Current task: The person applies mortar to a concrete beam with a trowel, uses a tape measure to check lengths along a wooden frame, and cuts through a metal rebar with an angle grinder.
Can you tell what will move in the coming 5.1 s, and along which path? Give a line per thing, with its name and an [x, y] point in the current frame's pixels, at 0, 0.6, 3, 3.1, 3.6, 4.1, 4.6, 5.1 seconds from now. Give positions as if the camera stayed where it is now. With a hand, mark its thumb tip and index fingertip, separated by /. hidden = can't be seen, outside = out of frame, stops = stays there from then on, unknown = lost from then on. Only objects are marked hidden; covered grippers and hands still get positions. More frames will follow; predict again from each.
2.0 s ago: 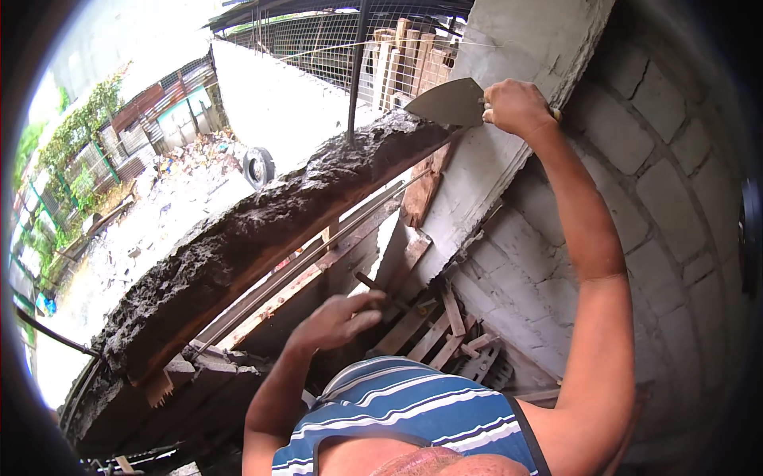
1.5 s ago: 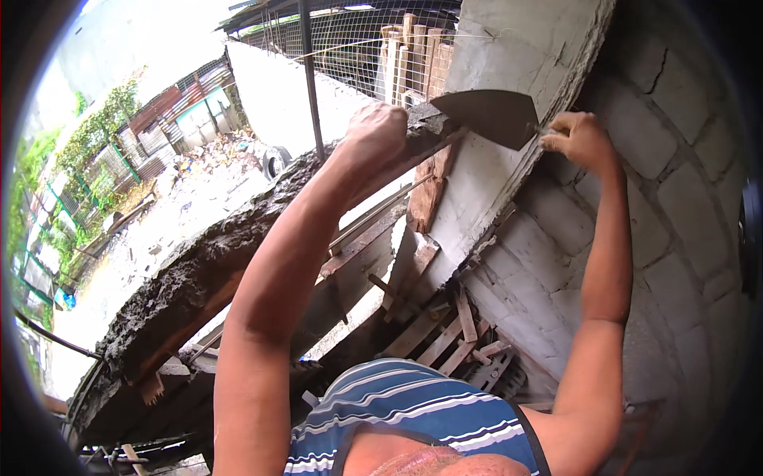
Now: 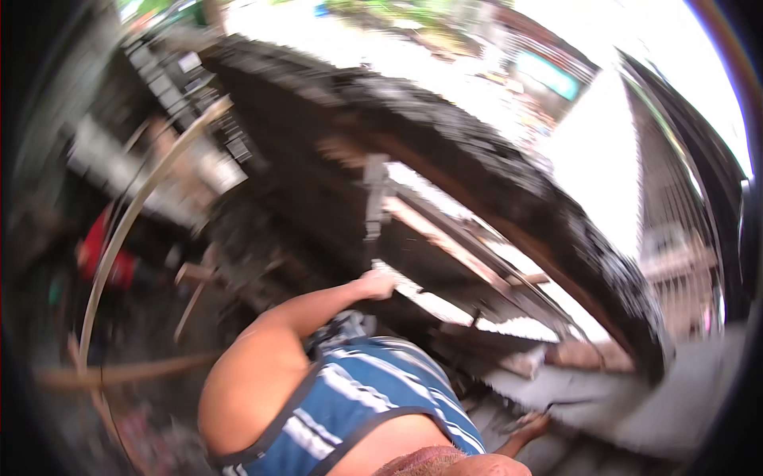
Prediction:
steel trowel with yellow handle: [515, 426] [434, 318] [239, 222] [243, 229] [309, 269] [372, 284] [630, 389] [675, 369]
left hand: [384, 288]/[387, 286] [268, 292]/[262, 282] [155, 180]/[147, 175] [153, 185]/[145, 178] [252, 247]/[249, 248] [253, 154]/[275, 121] [370, 107]/[388, 78] [369, 124]/[384, 97]
right hand: [552, 411]/[537, 415] [443, 334]/[453, 339] [253, 231]/[255, 228] [252, 240]/[255, 239] [330, 284]/[340, 277] [414, 334]/[422, 319] [610, 445]/[602, 449] [656, 406]/[660, 406]

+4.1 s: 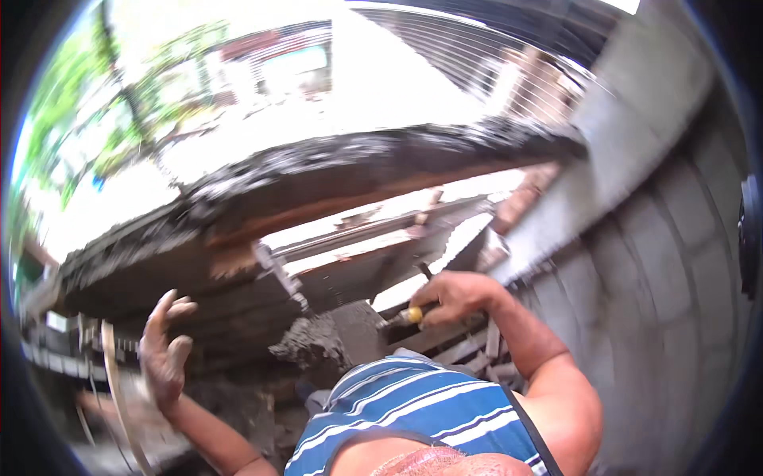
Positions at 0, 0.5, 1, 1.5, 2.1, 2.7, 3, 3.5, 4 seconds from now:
steel trowel with yellow handle: [361, 330] [584, 181] [595, 138] [597, 116] [580, 163] [599, 129] [579, 119] [570, 110] [542, 169]
left hand: [183, 342]/[167, 298] [230, 210]/[221, 174] [242, 224]/[230, 192] [223, 295]/[211, 234] [252, 330]/[238, 281] [272, 333]/[256, 290] [289, 344]/[273, 311] [287, 327]/[278, 295] [305, 326]/[303, 295]
right hand: [427, 322]/[417, 309] [616, 218]/[615, 226] [610, 168]/[612, 165] [604, 158]/[608, 155] [591, 190]/[585, 195] [616, 153]/[620, 151] [601, 132]/[599, 134] [594, 147]/[593, 140] [555, 200]/[549, 210]

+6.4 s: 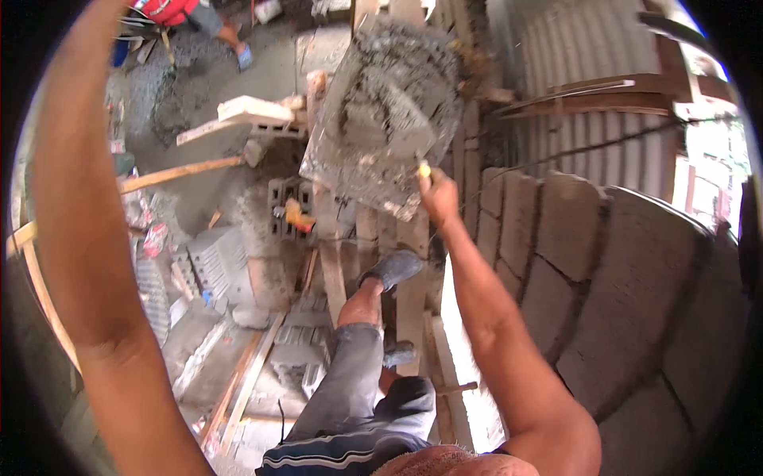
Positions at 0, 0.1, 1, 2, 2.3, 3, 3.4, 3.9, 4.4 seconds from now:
steel trowel with yellow handle: [408, 133] [419, 150] outside outside outside hidden outside outside outside
right hand: [419, 171]/[426, 171] [428, 198]/[437, 198] outside outside outside outside outside outside outside

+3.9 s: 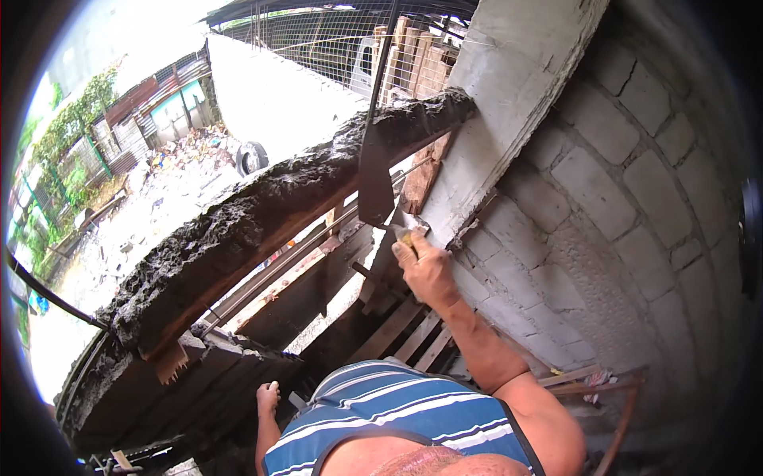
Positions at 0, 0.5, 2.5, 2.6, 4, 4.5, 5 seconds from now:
steel trowel with yellow handle: [377, 194] [460, 132] [327, 100] [331, 96] [381, 190] [435, 157] [384, 262]
left hand: [276, 379]/[277, 382] [278, 399]/[280, 401] [288, 427]/[293, 431] [288, 428]/[293, 432] [276, 409]/[275, 412] [279, 417]/[282, 422] [304, 435]/[302, 433]
right hand: [396, 242]/[405, 235] [506, 183]/[514, 173] [401, 86]/[394, 79] [400, 87]/[392, 77] [426, 211]/[431, 199] [458, 175]/[460, 175] [401, 266]/[405, 262]

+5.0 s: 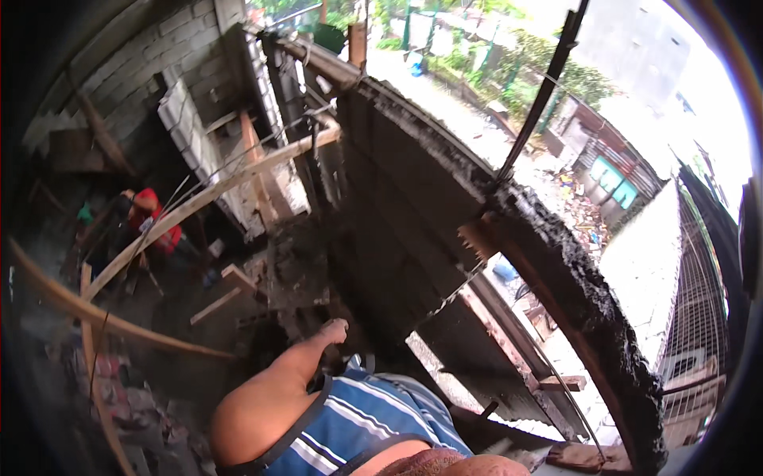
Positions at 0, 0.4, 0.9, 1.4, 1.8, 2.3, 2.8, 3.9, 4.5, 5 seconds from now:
steel trowel with yellow handle: [506, 431] [445, 399] [388, 342] [349, 316] [320, 278] [299, 255] stops
left hand: [344, 330]/[346, 328] [334, 343]/[329, 332] [301, 324]/[298, 318] [261, 378]/[257, 380] [274, 373]/[270, 374] [276, 353]/[272, 354] [290, 336]/[288, 339] [305, 377]/[304, 374] [299, 394]/[296, 390] [291, 395]/[291, 395]
right hand: [502, 446]/[504, 450] [436, 405]/[440, 402] [390, 346]/[392, 348] [341, 304]/[350, 314] [320, 273]/[325, 282] [337, 273]/[338, 276] [351, 96]/[386, 64] [385, 109]/[416, 81] [396, 98]/[422, 75] [393, 100]/[416, 78]

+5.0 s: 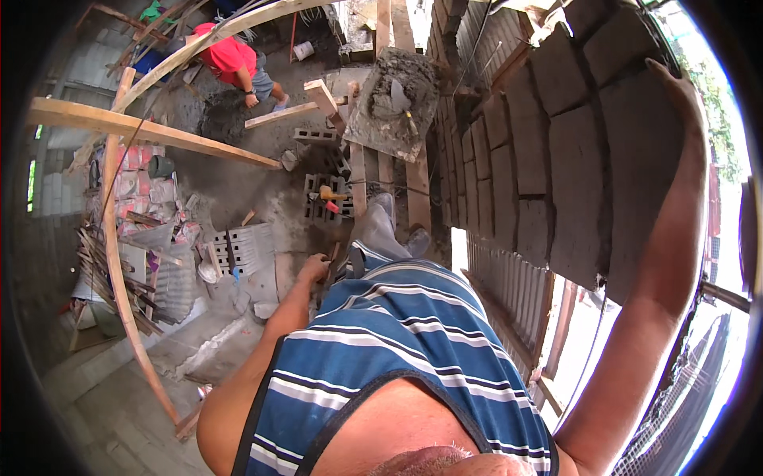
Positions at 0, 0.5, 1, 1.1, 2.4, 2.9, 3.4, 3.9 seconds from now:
thin metal rebar rod: [163, 89] [163, 89] [163, 89] [163, 89] [163, 89] [163, 89] [182, 65] [209, 29]
left hand: [330, 259]/[328, 257] [321, 243]/[316, 239] [326, 188]/[322, 183] [322, 154]/[320, 151] outside outside [210, 52]/[203, 44] [217, 35]/[215, 38]
right hand: [650, 59]/[672, 58] [648, 57]/[680, 64] [657, 77]/[686, 79] [655, 79]/[684, 79] [669, 96]/[690, 97] [683, 62]/[692, 56] [511, 94]/[515, 91] [493, 115]/[497, 117]

